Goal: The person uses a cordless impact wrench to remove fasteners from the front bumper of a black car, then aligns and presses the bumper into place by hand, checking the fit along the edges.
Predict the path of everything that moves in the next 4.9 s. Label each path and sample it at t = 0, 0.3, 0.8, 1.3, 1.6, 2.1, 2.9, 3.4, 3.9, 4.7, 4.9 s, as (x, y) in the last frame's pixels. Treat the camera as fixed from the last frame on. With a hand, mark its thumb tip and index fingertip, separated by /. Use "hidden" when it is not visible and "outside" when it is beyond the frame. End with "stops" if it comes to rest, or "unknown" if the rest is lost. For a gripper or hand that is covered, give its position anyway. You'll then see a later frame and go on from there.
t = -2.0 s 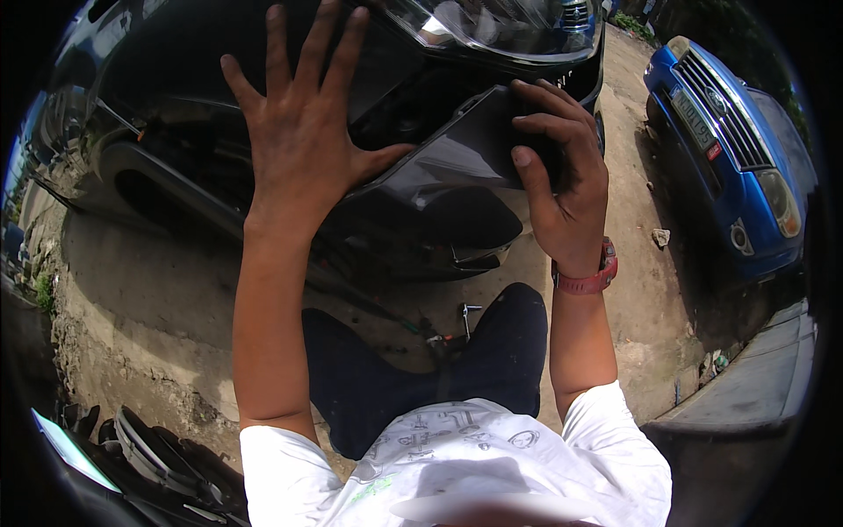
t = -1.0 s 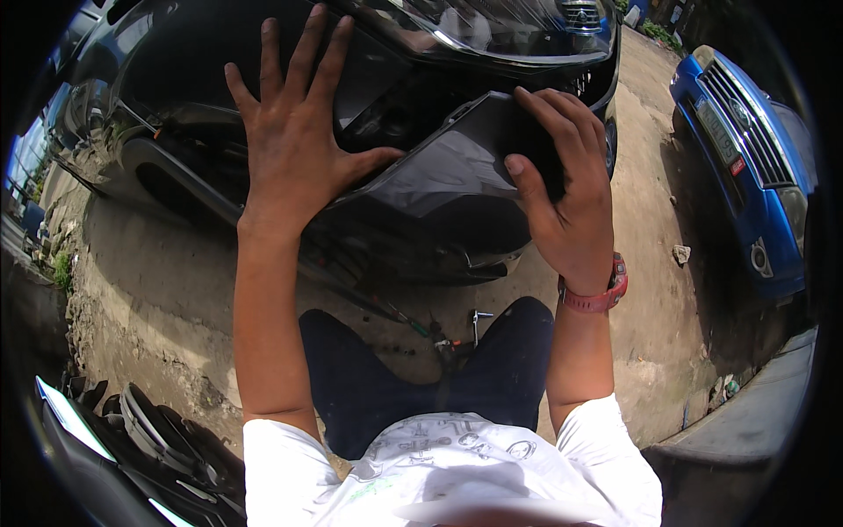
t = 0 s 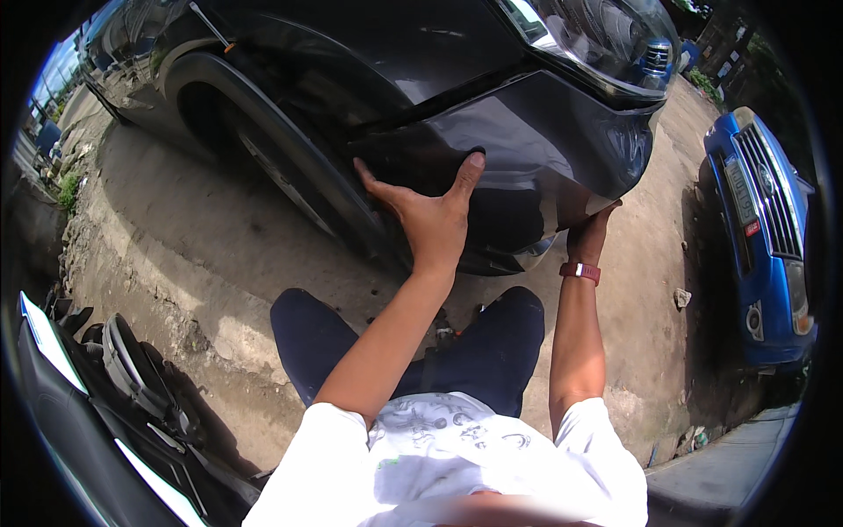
black car front bumper: (507, 171) (508, 169) (520, 161) (530, 166) (524, 162) stops
left hand: (500, 160)/(368, 159) (483, 141)/(361, 147) (442, 136)/(346, 114) (570, 2)/outside (407, 9)/outside (495, 62)/outside (422, 30)/outside (433, 60)/outside (476, 90)/outside unknown
right hand: (617, 200)/(597, 180) (617, 194)/(602, 169) (608, 198)/(608, 173) (601, 197)/(603, 174) (600, 195)/(603, 174) (591, 192)/(597, 174) (702, 203)/(689, 198) (673, 141)/(651, 134) (708, 173)/(688, 160) (703, 155)/(688, 145) (687, 137)/(672, 130)

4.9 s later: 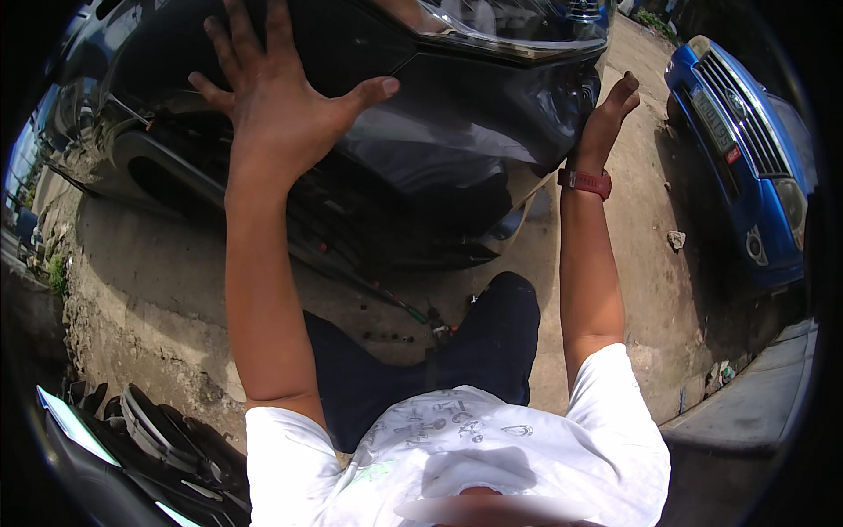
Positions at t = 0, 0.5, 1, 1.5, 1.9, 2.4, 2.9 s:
right hand: (638, 82)/(622, 77) (653, 115)/(632, 95) (632, 152)/(621, 128) (424, 346)/(427, 333) (426, 344)/(431, 328) (431, 345)/(434, 327) (432, 350)/(438, 328)

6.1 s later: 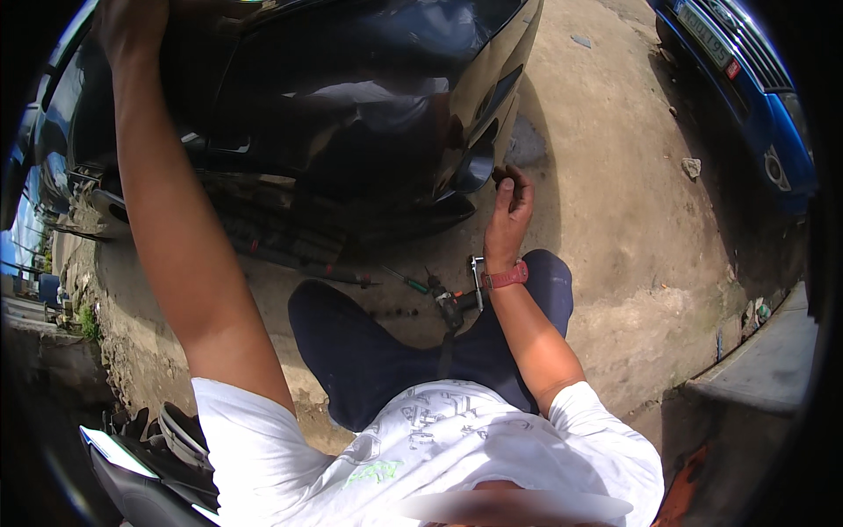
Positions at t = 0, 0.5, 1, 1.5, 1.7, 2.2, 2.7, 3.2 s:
right hand: (498, 186)/(502, 173) (510, 16)/(511, 4) (539, 21)/(547, 15) outside outside outside outside outside

